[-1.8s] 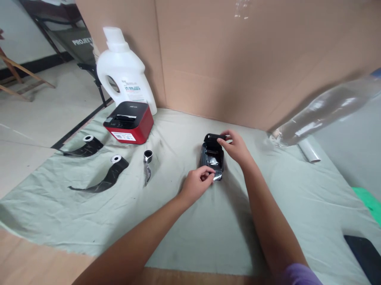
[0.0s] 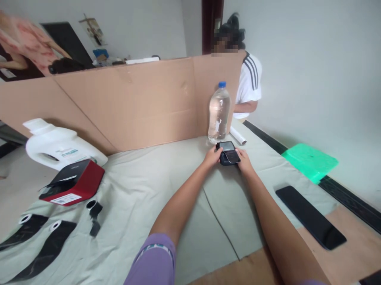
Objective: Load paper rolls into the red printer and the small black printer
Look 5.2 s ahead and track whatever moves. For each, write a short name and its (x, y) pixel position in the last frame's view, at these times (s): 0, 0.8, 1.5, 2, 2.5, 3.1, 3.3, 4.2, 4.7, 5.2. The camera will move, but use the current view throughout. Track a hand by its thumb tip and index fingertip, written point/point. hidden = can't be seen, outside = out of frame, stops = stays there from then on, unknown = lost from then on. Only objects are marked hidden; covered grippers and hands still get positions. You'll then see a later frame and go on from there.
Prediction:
red printer with black lid: (74, 183) (74, 183) (77, 180) (142, 165) (172, 181) (167, 184) (168, 184) (164, 186) stops
black paper roll with white core: hidden hidden hidden hidden hidden hidden hidden (163, 178) (171, 176) (102, 184)
black paper roll with white core: (231, 158) (221, 153) (221, 153) (221, 153) (221, 153) hidden hidden hidden hidden hidden
left hand: (223, 148)/(220, 146) (140, 171)/(146, 167) (53, 186)/(62, 178) (124, 170)/(126, 156) (157, 188)/(154, 174) (150, 191)/(151, 178) (151, 191)/(152, 178) (152, 184)/(158, 186) (165, 184)/(170, 184) (116, 178)/(119, 163)

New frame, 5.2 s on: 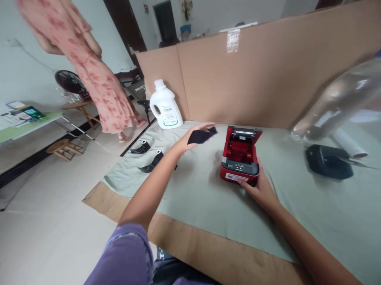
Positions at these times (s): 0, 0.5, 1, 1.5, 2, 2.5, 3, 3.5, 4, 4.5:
red printer with black lid: (240, 158) (237, 157) (236, 156) (238, 157) (243, 153) (243, 153) (243, 153) (243, 153) (248, 156) (243, 155)
black paper roll with white core: (158, 157) (158, 157) (158, 157) (156, 155) (235, 141) (239, 146) (239, 162) (238, 163) (240, 163) (238, 172)
black paper roll with white core: (199, 137) (151, 140) (150, 146) stops
left hand: (212, 135)/(212, 126) (157, 131)/(156, 132) (158, 147)/(156, 145) (160, 152)/(158, 151) (235, 136)/(235, 130) (240, 147)/(237, 133) (245, 178)/(245, 155) (242, 174)/(244, 161) (245, 174)/(246, 165) (227, 151)/(223, 144)
right hand: (238, 178)/(252, 154) (236, 176)/(250, 153) (235, 175)/(247, 153) (239, 176)/(257, 153) (252, 126)/(243, 122) (243, 149)/(238, 144) (242, 154)/(236, 151) (240, 156)/(237, 155) (256, 135)/(251, 139) (252, 159)/(253, 144)

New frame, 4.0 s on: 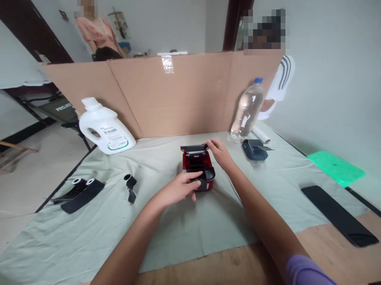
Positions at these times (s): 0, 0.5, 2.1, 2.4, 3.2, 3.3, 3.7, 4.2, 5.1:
red printer with black lid: (198, 167) (197, 166) (115, 155) (115, 155) (118, 155) stops
small black printer: (255, 150) (255, 150) (255, 150) (255, 150) (255, 151) (254, 150) (202, 165) (192, 167) (191, 167)
black paper roll with white core: (198, 172) (199, 181) (112, 162) (107, 160) stops
left hand: (203, 182)/(204, 172) (185, 164)/(181, 157) (103, 156)/(106, 157) (94, 152)/(98, 149) (212, 216)/(215, 196) (212, 217)/(215, 197) (212, 219)/(215, 198) (198, 202)/(203, 202) (177, 173)/(183, 165)
right hand: (205, 143)/(202, 147) (208, 165)/(206, 151) (118, 165)/(120, 145) (126, 162)/(130, 148) (245, 146)/(254, 142) (243, 146)/(252, 142) (192, 160)/(200, 153) (184, 159)/(193, 152) (199, 164)/(195, 159)

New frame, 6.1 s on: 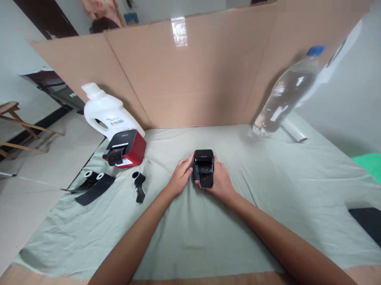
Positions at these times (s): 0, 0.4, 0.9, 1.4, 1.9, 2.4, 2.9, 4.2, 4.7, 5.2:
black paper roll with white core: (104, 180) (104, 180) (104, 180) (102, 180) (101, 181) (103, 164) (194, 165) (204, 163) (206, 170) (207, 182)
black paper roll with white core: (206, 177) (205, 168) (206, 164) (113, 178) (114, 192) stops
left hand: (191, 167)/(194, 153) (197, 152)/(201, 150) (202, 160)/(205, 157) (117, 172)/(111, 163) (104, 179)/(101, 174) (105, 164)/(99, 153) (193, 167)/(192, 154) (199, 178)/(193, 168) (200, 179)/(197, 172) (201, 184)/(202, 183)
right hand: (197, 180)/(211, 154) (198, 180)/(209, 156) (197, 181)/(210, 156) (198, 180)/(208, 160) (198, 179)/(207, 159) (203, 175)/(207, 157) (198, 167)/(201, 169) (207, 159)/(204, 154) (207, 146)/(209, 137) (209, 161)/(204, 156)

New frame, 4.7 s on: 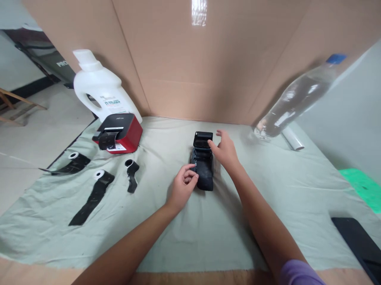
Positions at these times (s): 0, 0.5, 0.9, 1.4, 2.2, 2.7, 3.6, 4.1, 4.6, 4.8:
red printer with black lid: (120, 133) (120, 133) (120, 133) (120, 133) (120, 133) (120, 133) (120, 133) (120, 133) (126, 130) (153, 130)
small black printer: (203, 158) (201, 166) (202, 162) (203, 164) (207, 166) (278, 157) (281, 159) stops
black paper roll with white core: (107, 140) (107, 140) (107, 140) (107, 140) (107, 140) (107, 140) (107, 140) (107, 140) (121, 138) (149, 139)
black paper roll with white core: (204, 165) (204, 178) (204, 177) (204, 177) (208, 177) (279, 168) (291, 168) stops
left hand: (198, 174)/(196, 167) (199, 180)/(199, 179) (186, 167)/(195, 157) (186, 170)/(195, 157) (200, 178)/(202, 152) (271, 168)/(272, 143) (267, 175)/(266, 157) (94, 125)/(91, 121) (109, 132)/(114, 132) (136, 131)/(144, 129)
right hand: (209, 141)/(212, 132) (210, 157)/(205, 151) (208, 158)/(205, 149) (209, 159)/(208, 147) (215, 181)/(218, 153) (284, 170)/(289, 152) (306, 167)/(303, 157) (181, 154)/(178, 146) (122, 147)/(140, 119) (153, 149)/(168, 120)

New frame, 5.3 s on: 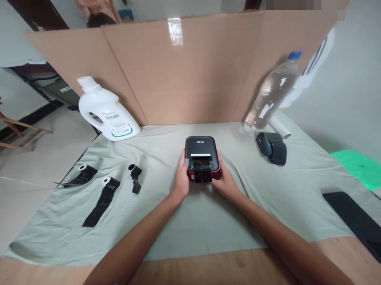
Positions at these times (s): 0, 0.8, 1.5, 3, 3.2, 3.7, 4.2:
black paper roll with white core: (202, 171) (200, 172) (200, 163) hidden (74, 186) (70, 183) (90, 183)
left hand: (186, 163)/(185, 149) (184, 161)/(184, 157) (184, 163)/(184, 159) unknown

